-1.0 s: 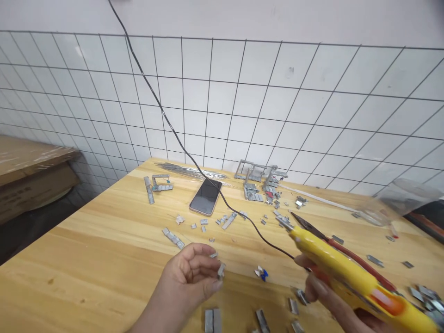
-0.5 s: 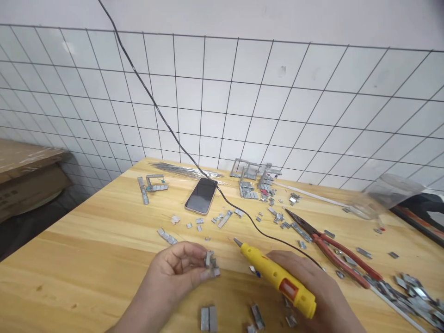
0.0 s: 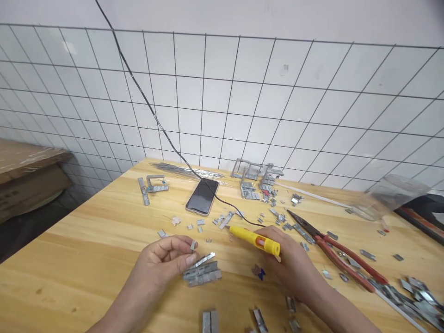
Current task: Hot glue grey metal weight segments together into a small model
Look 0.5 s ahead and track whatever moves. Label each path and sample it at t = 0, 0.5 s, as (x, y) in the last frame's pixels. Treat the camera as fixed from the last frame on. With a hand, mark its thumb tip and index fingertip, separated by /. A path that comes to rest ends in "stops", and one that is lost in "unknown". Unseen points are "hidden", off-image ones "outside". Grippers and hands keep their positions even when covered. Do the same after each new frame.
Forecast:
yellow hot glue gun: (257, 241) (233, 232)
grey metal weight segment: (194, 245) (198, 211)
left hand: (198, 253)/(188, 254) (203, 213)/(197, 212)
right hand: (264, 246)/(253, 242) (243, 238)/(230, 234)

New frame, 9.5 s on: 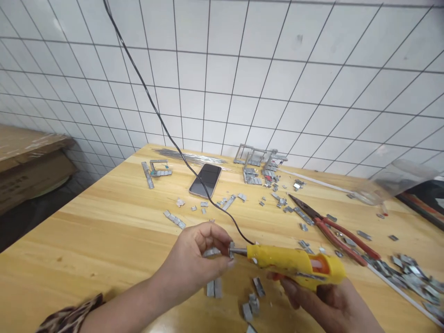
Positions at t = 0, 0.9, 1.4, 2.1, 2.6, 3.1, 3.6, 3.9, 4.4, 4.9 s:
yellow hot glue gun: (295, 265) (296, 263) (296, 269) (300, 272) (298, 269) (295, 270) (297, 273) (295, 272) (294, 270) (309, 262)
grey metal weight segment: (231, 251) (233, 256) (232, 254) (231, 253) (232, 255) (231, 257) (229, 256) (228, 257) (229, 260) (218, 264)
left hand: (232, 265)/(229, 248) (244, 274)/(238, 250) (239, 271)/(232, 249) (238, 267)/(232, 248) (236, 268)/(232, 252) (235, 272)/(230, 252) (233, 270)/(229, 254) (233, 274)/(228, 254) (232, 273)/(228, 254) (222, 282)/(218, 267)
right hand: (279, 273)/(277, 284) (287, 269)/(274, 262) (281, 276)/(277, 274) (283, 275)/(278, 278) (284, 277)/(282, 278) (281, 277)/(283, 285) (280, 277)/(285, 288) (278, 279)/(280, 287) (278, 278)/(279, 282) (287, 268)/(286, 266)

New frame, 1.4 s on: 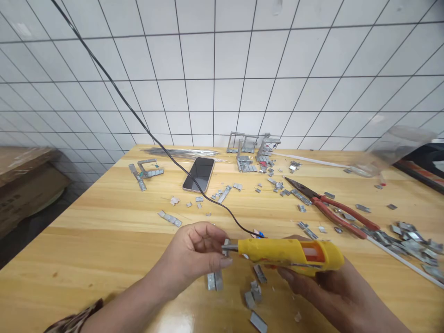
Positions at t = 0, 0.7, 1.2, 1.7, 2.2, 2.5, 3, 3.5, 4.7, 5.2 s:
yellow hot glue gun: (291, 254) (295, 257) (294, 253) (292, 255) (294, 258) (291, 257) (290, 255) (306, 244) (263, 234) (270, 232)
grey metal weight segment: (226, 248) (225, 247) (226, 249) (225, 250) (223, 249) (223, 251) (224, 254) (213, 260) (195, 291) (200, 289)
left hand: (233, 264)/(226, 243) (232, 260)/(226, 242) (231, 261)/(225, 245) (230, 265)/(224, 246) (229, 264)/(223, 248) (229, 268)/(222, 248) (228, 267)/(222, 248) (217, 277)/(213, 262) (189, 292)/(193, 304) (196, 284)/(198, 299)
right hand: (276, 264)/(273, 261) (277, 264)/(274, 265) (280, 264)/(278, 264) (277, 264)/(280, 271) (275, 265)/(282, 274) (273, 267)/(277, 274) (274, 266)/(275, 269) (283, 255)/(283, 251) (285, 243)/(259, 226) (220, 289)/(215, 281)

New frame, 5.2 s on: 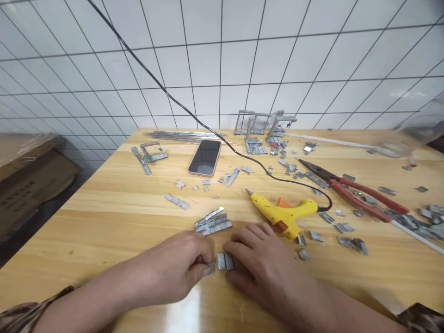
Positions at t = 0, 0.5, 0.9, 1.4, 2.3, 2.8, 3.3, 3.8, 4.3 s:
grey metal weight segment: (210, 268) (211, 265) (210, 255) (212, 250) (212, 256) (209, 262) (218, 276) (219, 275) (219, 281)
grey metal weight segment: (221, 261) (222, 260) (222, 259) (226, 255) (230, 255) (231, 258) (228, 267) (227, 269) (227, 275)
grey metal weight segment: (229, 261) (230, 259) (229, 259) (233, 254) (237, 254) (239, 257) (236, 265) (235, 267) (233, 272)
left hand: (206, 263)/(207, 277) (208, 256)/(204, 274) (204, 246)/(205, 259) (205, 247)/(210, 253) (205, 270)/(204, 276) (210, 266)/(200, 265) (226, 280)/(215, 271) (229, 279)/(216, 268) (228, 287)/(217, 262)
right hand: (229, 268)/(224, 260) (228, 262)/(221, 259) (229, 262)/(222, 260) (235, 258)/(229, 259) (242, 259)/(230, 255) (244, 264)/(230, 256) (237, 272)/(231, 273) (236, 273)/(228, 272) (239, 282)/(232, 283)

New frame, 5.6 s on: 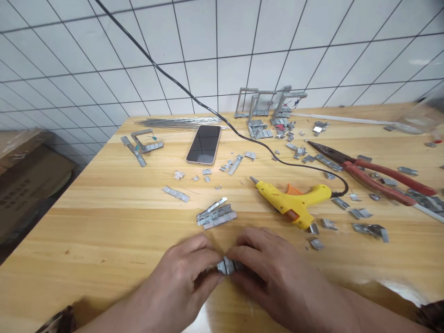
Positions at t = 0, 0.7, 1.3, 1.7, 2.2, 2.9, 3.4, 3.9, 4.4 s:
left hand: (222, 269)/(225, 277) (221, 271)/(226, 274) (223, 265)/(230, 275) (221, 267)/(227, 271) (225, 272)/(231, 275) (225, 272)/(232, 273) (228, 267)/(233, 275) (227, 266)/(234, 273) (218, 274)/(230, 260)
right hand: (237, 268)/(231, 271) (238, 267)/(244, 270) (237, 265)/(236, 271) (237, 273)/(237, 273) (242, 270)/(248, 274) (239, 265)/(243, 271) (239, 266)/(245, 274) (239, 265)/(244, 273) (242, 269)/(241, 269)

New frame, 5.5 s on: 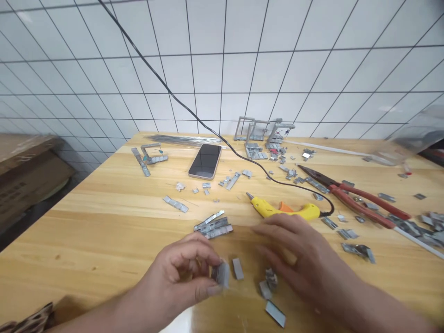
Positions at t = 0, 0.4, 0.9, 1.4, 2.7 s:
yellow hot glue gun: (284, 214) (277, 219) (293, 211) (297, 279) (280, 282)
grey metal weight segment: (217, 274) (215, 269) (213, 265) (209, 262) (207, 269)
grey metal weight segment: (224, 275) (220, 269) (217, 263) (212, 261) (210, 268)
left hand: (222, 285)/(223, 269) (221, 285)/(221, 259) (215, 279)/(216, 257) (214, 283)/(212, 254) (212, 292)/(213, 260)
right hand: (265, 240)/(251, 231) (301, 218)/(277, 209) (299, 214)/(287, 200) (298, 276)/(269, 258) (277, 275)/(255, 263)

